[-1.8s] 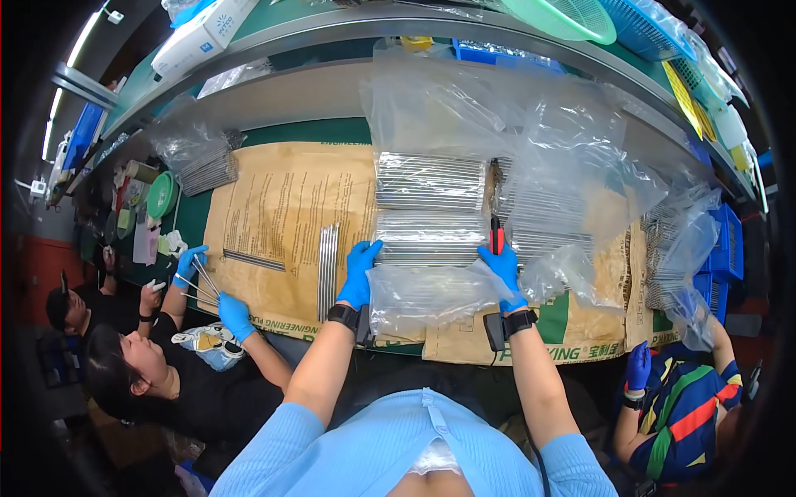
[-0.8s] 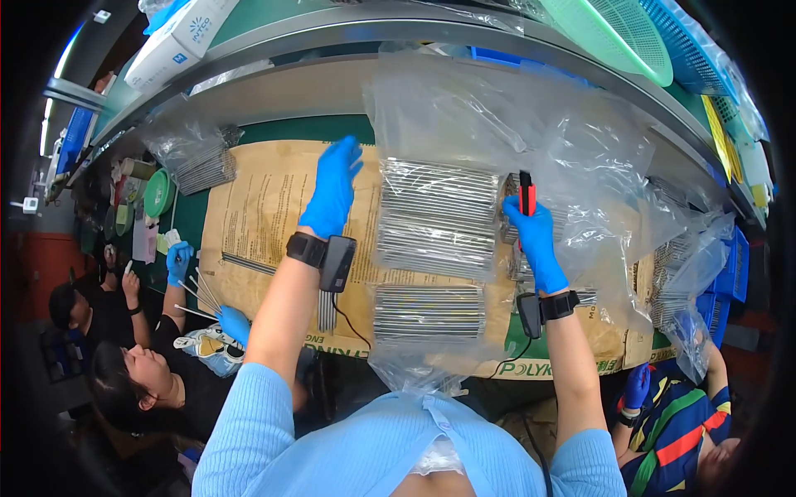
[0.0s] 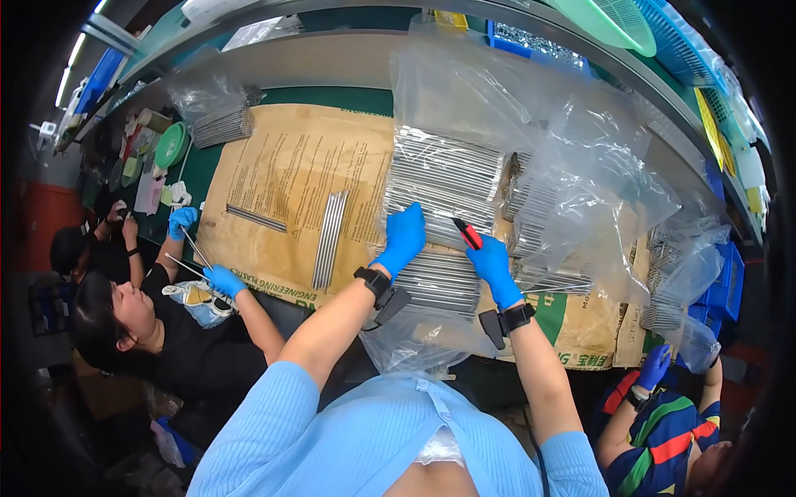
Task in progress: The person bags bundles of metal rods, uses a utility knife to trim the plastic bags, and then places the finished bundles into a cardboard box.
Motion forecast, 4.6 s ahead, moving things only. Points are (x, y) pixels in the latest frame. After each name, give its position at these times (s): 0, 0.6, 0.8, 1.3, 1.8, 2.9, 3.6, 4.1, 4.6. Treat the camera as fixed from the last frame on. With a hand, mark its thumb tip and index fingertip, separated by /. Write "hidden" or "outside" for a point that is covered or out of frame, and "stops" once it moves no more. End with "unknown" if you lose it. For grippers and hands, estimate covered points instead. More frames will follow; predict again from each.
red and black utility knife: (468, 234) (455, 223) (454, 218) (464, 226) (477, 265) (548, 235) (504, 351) (503, 345) (578, 186)
clear bag of metal rods: (435, 286) (435, 286) (435, 286) (434, 291) (421, 287) (421, 287) (421, 287) (421, 290) (436, 224)
clear bag of metal rods: (438, 219) (425, 219) (422, 219) (427, 214) (434, 218) (439, 227) (439, 204) stops
left hand: (421, 219)/(415, 218) (437, 229)/(429, 226) (431, 233)/(425, 232) (419, 263)/(415, 259) (386, 244)/(368, 248) (372, 190)/(384, 209) (340, 313)/(342, 321) (363, 318)/(375, 327) (367, 152)/(384, 156)
right hand: (469, 249)/(473, 239) (466, 230)/(470, 227) (470, 222)/(470, 220) (465, 234)/(470, 222) (471, 271)/(475, 259) (522, 226)/(521, 237) (497, 363)/(496, 352) (483, 360)/(478, 356) (542, 200)/(544, 197)

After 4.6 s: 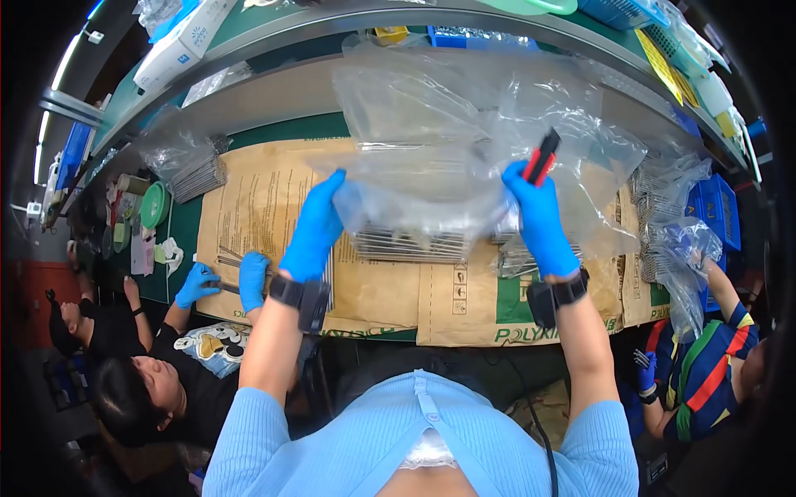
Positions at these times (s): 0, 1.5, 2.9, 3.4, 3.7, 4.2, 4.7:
red and black utility knife: (541, 159) (482, 419) hidden (452, 490) (439, 495) outside outside
clear bag of metal rods: (417, 227) (397, 278) stops
left hand: (335, 173)/(351, 174) (289, 364)/(300, 363) (373, 448)/(380, 450) (352, 453)/(360, 455) (354, 458)/(362, 459) (351, 444)/(359, 444) (368, 467)/(375, 467)
right hand: (509, 181)/(510, 178) (470, 423)/(477, 408) (434, 490)/(431, 490) (441, 490)/(442, 487) (429, 493)/(428, 491) (423, 496)/(423, 495) outside

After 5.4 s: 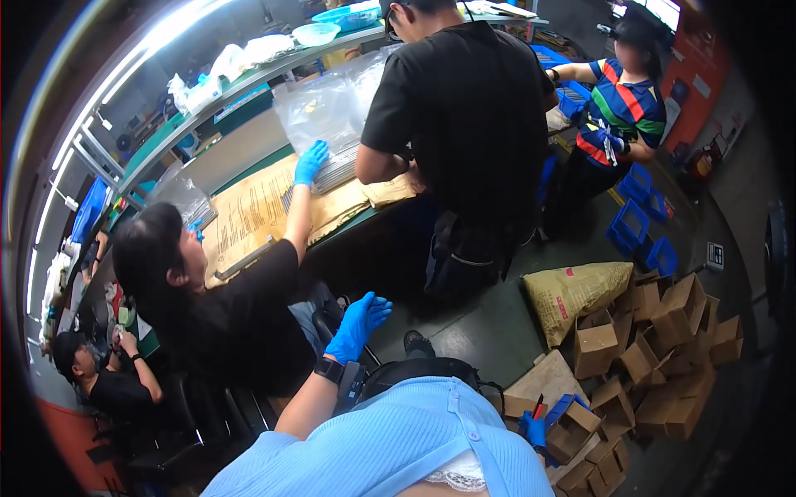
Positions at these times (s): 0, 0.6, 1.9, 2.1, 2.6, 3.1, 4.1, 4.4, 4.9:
left hand: (371, 295)/(382, 300) (359, 307)/(370, 310) (379, 303)/(390, 307) stops

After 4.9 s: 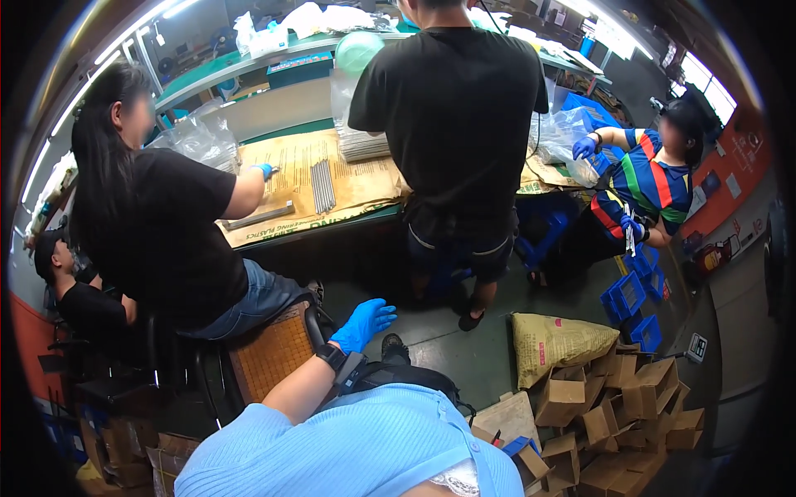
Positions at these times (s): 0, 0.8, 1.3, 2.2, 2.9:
left hand: (379, 301)/(387, 301) (370, 304)/(378, 305) (368, 304)/(378, 305) (369, 305)/(379, 307) (414, 225)/(411, 222)
right hand: (478, 446)/(478, 446) (475, 443)/(474, 442) (474, 442)/(473, 442) (476, 442)/(474, 447) (460, 451)/(458, 456)

